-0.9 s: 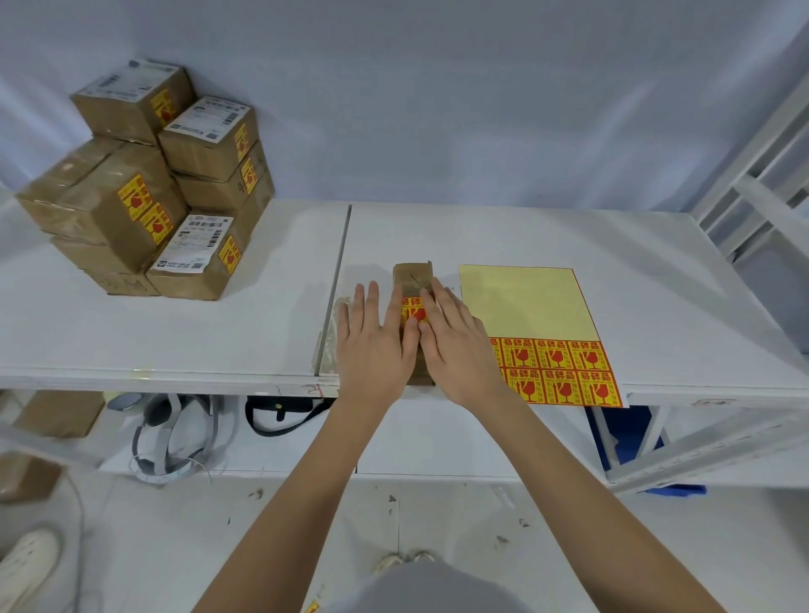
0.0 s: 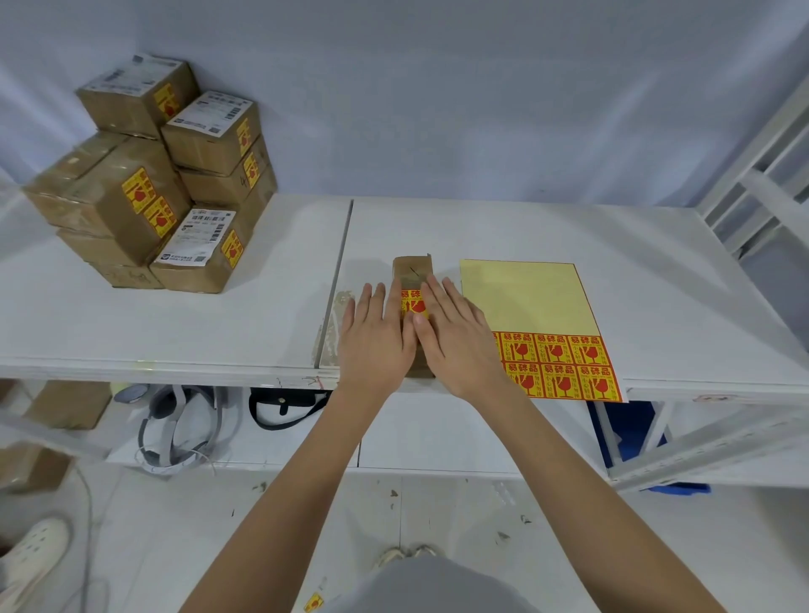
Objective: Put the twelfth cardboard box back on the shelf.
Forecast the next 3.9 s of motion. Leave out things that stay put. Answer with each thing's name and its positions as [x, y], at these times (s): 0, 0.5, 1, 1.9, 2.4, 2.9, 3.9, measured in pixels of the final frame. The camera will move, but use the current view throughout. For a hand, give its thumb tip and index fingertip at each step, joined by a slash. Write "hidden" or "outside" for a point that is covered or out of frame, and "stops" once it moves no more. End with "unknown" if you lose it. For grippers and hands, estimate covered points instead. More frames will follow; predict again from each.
small cardboard box with white label and red-yellow sticker: [413, 313] [418, 314] [389, 292] [202, 220] [196, 216] [180, 222] [174, 211]
left hand: [411, 314]/[393, 279] [422, 290]/[427, 292] [403, 278]/[369, 262] [217, 236]/[176, 208] [205, 214]/[175, 203] [180, 249]/[176, 235] [173, 255]/[168, 209]
right hand: [416, 313]/[424, 278] [429, 294]/[429, 282] [409, 274]/[414, 284] [223, 236]/[227, 237] [208, 253]/[223, 207] [190, 252]/[206, 214] [195, 268]/[183, 208]

